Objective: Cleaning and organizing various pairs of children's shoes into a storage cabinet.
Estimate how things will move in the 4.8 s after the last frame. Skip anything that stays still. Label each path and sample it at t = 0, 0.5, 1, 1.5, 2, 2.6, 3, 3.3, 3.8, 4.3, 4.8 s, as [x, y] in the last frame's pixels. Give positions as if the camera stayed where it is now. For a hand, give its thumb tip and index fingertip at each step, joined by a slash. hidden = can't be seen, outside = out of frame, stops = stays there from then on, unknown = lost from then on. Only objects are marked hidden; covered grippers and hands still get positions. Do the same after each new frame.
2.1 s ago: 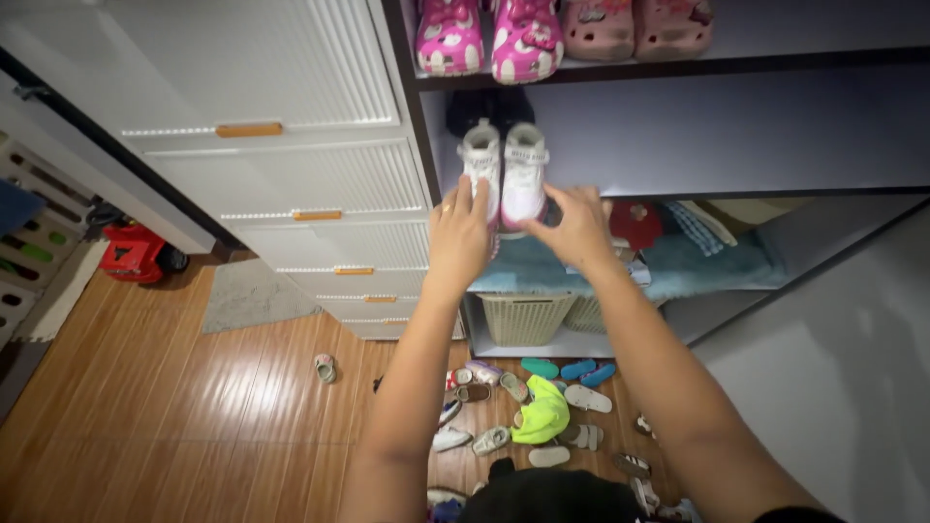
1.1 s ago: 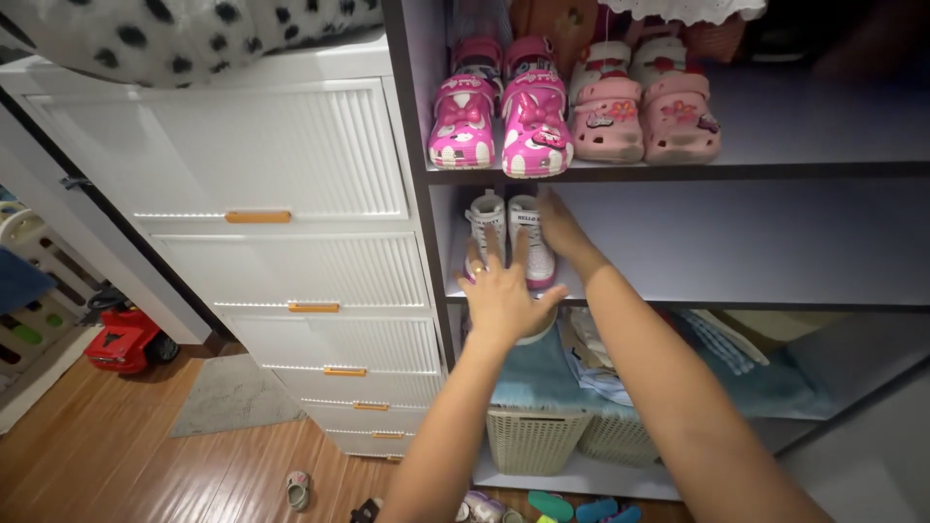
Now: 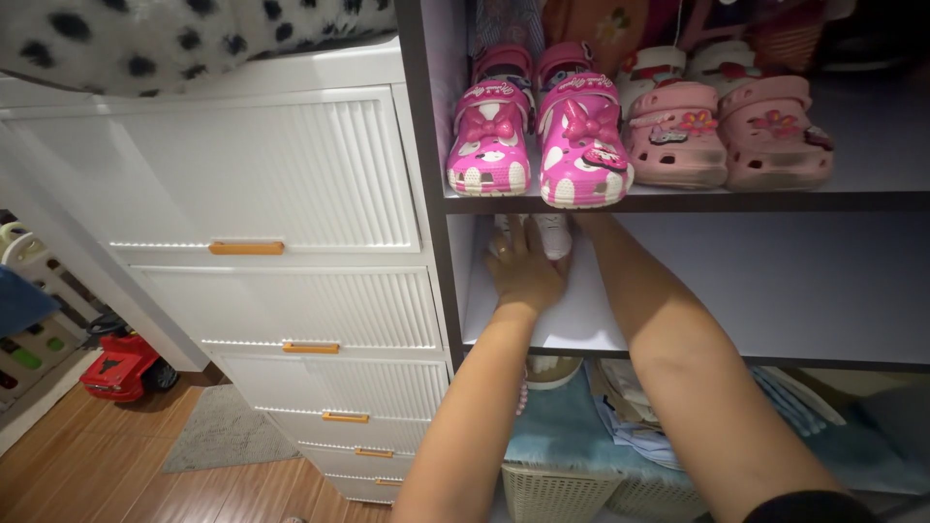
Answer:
pair of white high-top shoes with pink soles: [535, 235] [538, 235] [535, 244] [525, 261] hidden hidden hidden hidden hidden hidden hidden
left hand: [565, 257]/[526, 218] [545, 261]/[526, 217] [526, 244]/[519, 218] [523, 383]/[510, 352] outside outside outside outside outside outside outside
right hand: [549, 177]/[544, 181] [543, 183]/[549, 179] [540, 235]/[550, 212] [551, 316]/[569, 266] outside/[545, 515] outside outside outside outside outside outside

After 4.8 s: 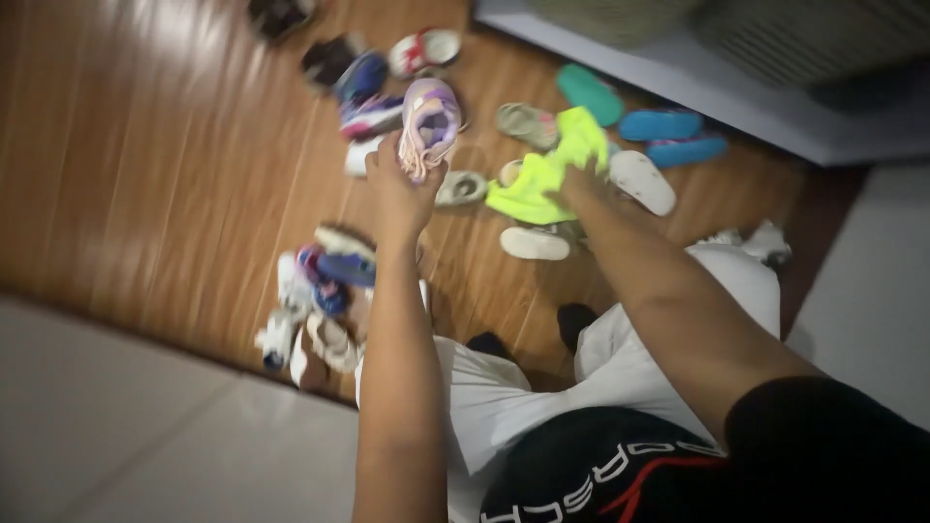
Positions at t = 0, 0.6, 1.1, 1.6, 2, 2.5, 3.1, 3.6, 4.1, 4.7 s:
lilac and peach sneaker: [429, 128] [538, 91] [641, 182] [784, 294] [786, 303] [780, 274] [728, 192] [538, 235] [352, 378] [331, 488]
neon yellow cloth: [546, 174] [542, 135] [512, 138] stops
left hand: [442, 166]/[402, 130] [550, 128]/[525, 96] [633, 212]/[620, 184] [756, 314]/[761, 284] [759, 325]/[767, 295] [757, 300]/[760, 263] [717, 231]/[698, 196] [556, 300]/[519, 234] outside/[211, 502] outside
right hand: [545, 194]/[566, 153] [560, 140]/[554, 132] [794, 194]/[773, 191] [803, 421]/[799, 402] [763, 434]/[759, 417] [778, 371]/[770, 356] [716, 222]/[720, 188] [529, 247]/[538, 187] [341, 381]/[337, 341] [297, 496]/[306, 472]

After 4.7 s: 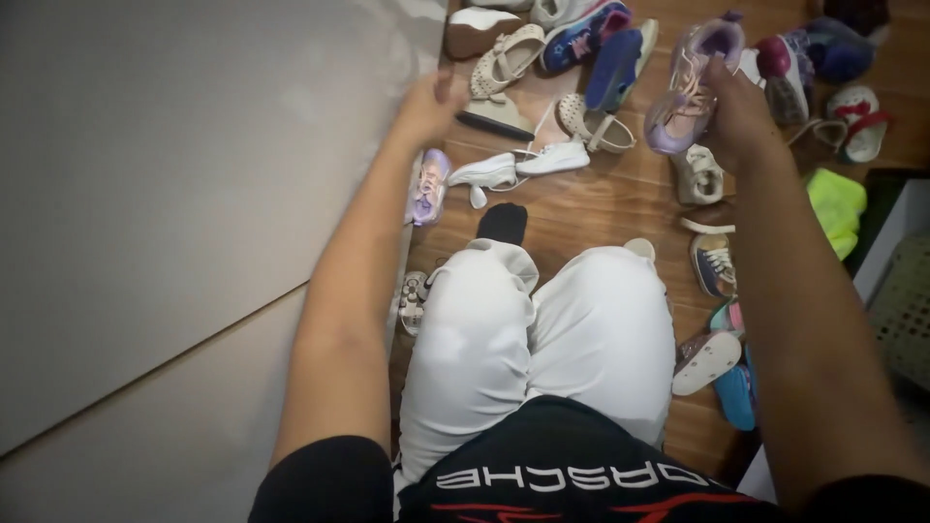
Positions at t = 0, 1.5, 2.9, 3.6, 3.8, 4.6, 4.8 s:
lilac and peach sneaker: [693, 87] outside outside outside outside [870, 7] [857, 10]
lilac and peach sneaker: [429, 186] outside [909, 69] [905, 93] [907, 87] [914, 68] [916, 63]
neon yellow cloth: [836, 211] [836, 211] [756, 214] outside outside outside outside
left hand: [462, 98]/[447, 73] outside [903, 49]/[882, 43] [914, 69]/[893, 64] [910, 42]/[879, 48] [887, 43]/[898, 41] [883, 33]/[894, 35]
right hand: [722, 57]/[695, 62] outside [770, 206]/[771, 225] outside outside outside outside

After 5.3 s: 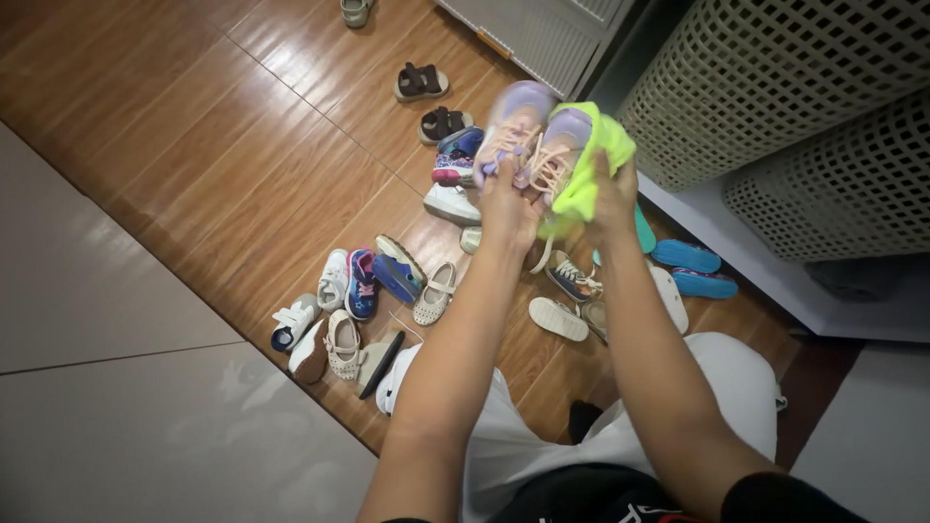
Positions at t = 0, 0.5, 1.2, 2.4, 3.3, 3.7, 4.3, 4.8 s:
lilac and peach sneaker: [511, 131] [460, 144] [443, 139] [461, 124] hidden hidden hidden hidden
lilac and peach sneaker: [558, 150] [513, 138] [500, 146] [482, 168] hidden hidden hidden hidden
neon yellow cloth: [590, 163] [574, 155] [522, 218] [555, 243] stops
left hand: [502, 159]/[514, 151] [466, 168]/[482, 153] [464, 164]/[467, 156] [460, 152]/[450, 164] unknown
right hand: [629, 152]/[605, 133] [530, 186]/[577, 150] [519, 178]/[527, 181] [543, 218]/[565, 192] unknown

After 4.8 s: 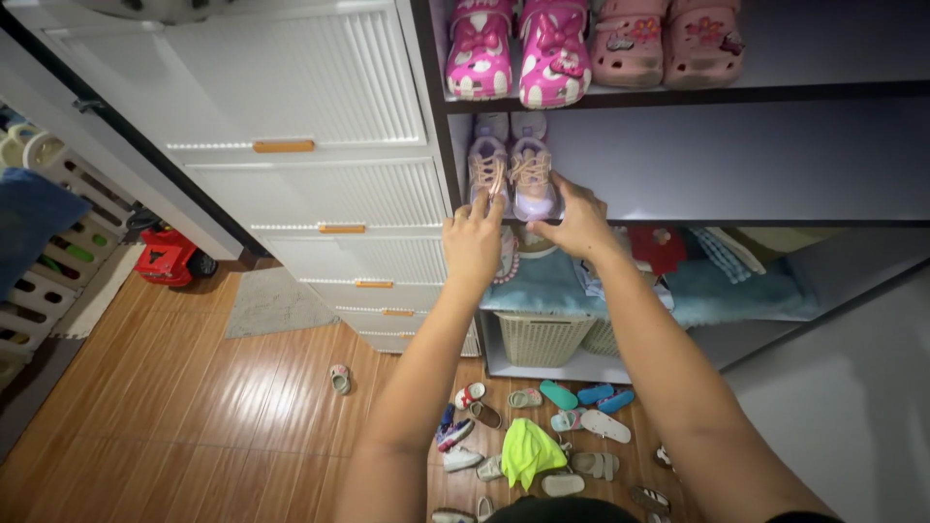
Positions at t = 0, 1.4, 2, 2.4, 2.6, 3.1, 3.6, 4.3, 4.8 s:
blue and pink star sneaker: hidden outside outside outside outside outside outside outside [437, 513]
left hand: [491, 224]/[496, 194] [533, 507]/[508, 488] [530, 503]/[513, 491] [518, 498]/[499, 488] outside/[475, 519] outside outside outside [448, 512]/[429, 514]
right hand: [530, 230]/[555, 167] [563, 419]/[559, 404] [542, 474]/[540, 461] [534, 508]/[518, 493] outside/[504, 522] outside outside [460, 436]/[450, 418] [466, 426]/[469, 420]

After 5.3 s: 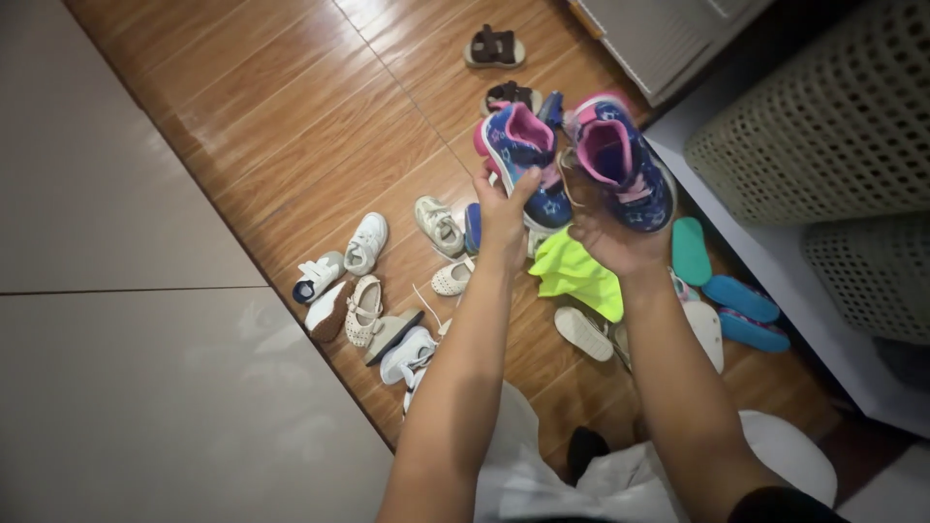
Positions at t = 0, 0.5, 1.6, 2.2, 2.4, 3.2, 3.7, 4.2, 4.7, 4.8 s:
neon yellow cloth: [577, 272] [577, 272] [577, 272] [577, 272] [580, 278] [560, 262] [567, 243] [589, 193] [601, 209] [656, 192]
blue and pink star sneaker: [523, 163] [527, 174] [523, 201] [552, 257] [553, 242] [526, 185] [568, 167] [560, 200] [552, 231] [562, 248]
blue and pink star sneaker: [620, 160] [602, 238] [586, 220] [550, 203] [538, 198] [475, 189] [503, 183] [502, 181] [519, 178] [527, 183]
left hand: [535, 173]/[505, 158] [551, 191]/[502, 164] [549, 211]/[538, 177] [539, 222]/[533, 219] [531, 210]/[527, 219] [493, 198]/[488, 186] [538, 200]/[526, 188] [534, 204]/[525, 191] [537, 202]/[527, 199] [540, 201]/[530, 202]
right hand: [637, 169]/[594, 172] [607, 245]/[573, 201] [576, 248]/[620, 193] [586, 235]/[617, 209] [579, 310]/[623, 271] [595, 240]/[582, 223] [559, 218]/[565, 189] [553, 225]/[568, 177] [570, 204]/[589, 185] [592, 195]/[607, 158]

